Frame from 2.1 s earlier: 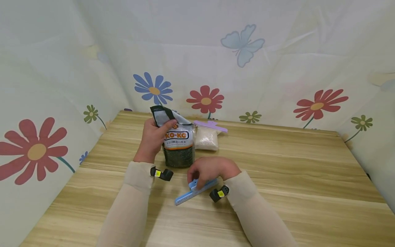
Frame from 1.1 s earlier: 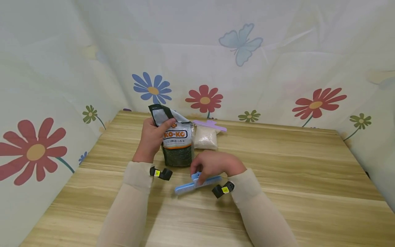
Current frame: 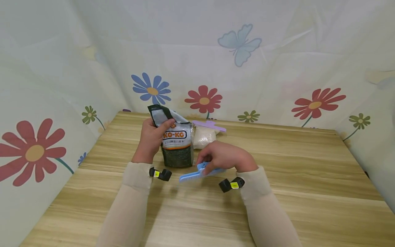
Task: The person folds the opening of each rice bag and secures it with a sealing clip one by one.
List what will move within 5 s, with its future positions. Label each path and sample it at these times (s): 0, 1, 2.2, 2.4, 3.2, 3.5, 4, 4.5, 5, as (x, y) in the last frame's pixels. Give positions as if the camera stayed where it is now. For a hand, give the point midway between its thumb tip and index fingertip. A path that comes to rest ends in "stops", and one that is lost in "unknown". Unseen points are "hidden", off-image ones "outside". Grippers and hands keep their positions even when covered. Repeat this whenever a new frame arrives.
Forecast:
blue sealing clip: (202, 173) (202, 164) (201, 147) (201, 146) (201, 141) (201, 139) (202, 135) (204, 131) (206, 128)
right hand: (196, 170) (197, 161) (199, 144) (199, 143) (201, 140) (201, 138) (203, 134) (205, 132) (208, 128)

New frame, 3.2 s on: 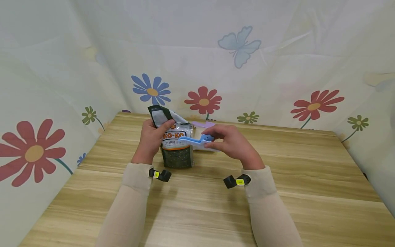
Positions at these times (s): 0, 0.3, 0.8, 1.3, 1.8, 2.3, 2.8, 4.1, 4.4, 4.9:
blue sealing clip: (201, 142) (201, 140) (202, 135) (204, 132) (206, 129) (206, 128) (205, 128) (202, 129) (201, 130) (197, 131)
right hand: (200, 141) (201, 139) (202, 135) (205, 133) (208, 129) (208, 127) (207, 127) (203, 126) (203, 127) (199, 127)

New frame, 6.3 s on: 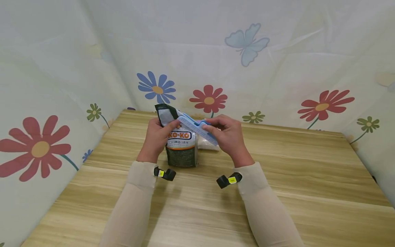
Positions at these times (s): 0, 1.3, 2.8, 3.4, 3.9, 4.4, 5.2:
blue sealing clip: (198, 128) (194, 126) (190, 124) (188, 123) (186, 122) (184, 120) (181, 118)
right hand: (201, 125) (196, 122) (192, 120) (190, 118) (189, 117) (187, 115) (184, 114)

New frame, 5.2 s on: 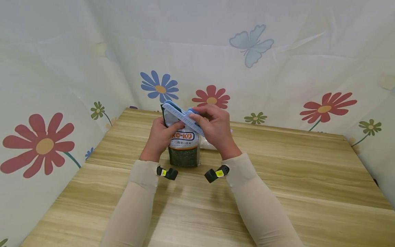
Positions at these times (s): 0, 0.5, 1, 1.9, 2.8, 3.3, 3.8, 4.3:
left hand: (181, 120) (181, 120) (181, 120) (181, 119) (180, 118) (178, 121) (174, 127) (176, 138)
right hand: (188, 114) (186, 113) (186, 112) (185, 112) (188, 111) (193, 117) (197, 125) (187, 135)

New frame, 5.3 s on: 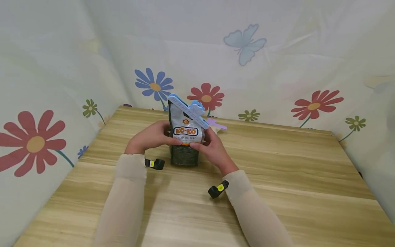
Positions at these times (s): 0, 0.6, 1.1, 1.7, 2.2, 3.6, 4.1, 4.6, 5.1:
green and silver KO-KO rice bag: (186, 136) (203, 137) (215, 139) (230, 142) (240, 143) (244, 147) stops
blue sealing clip: (189, 111) (208, 111) (222, 111) (235, 111) (244, 112) (248, 121) (243, 125) stops
left hand: (179, 136) (196, 132) (209, 132) (223, 132) (231, 133) (230, 141) (230, 143) (230, 143) (230, 146)
right hand: (190, 133) (207, 133) (221, 133) (235, 132) (245, 133) (247, 139) stops

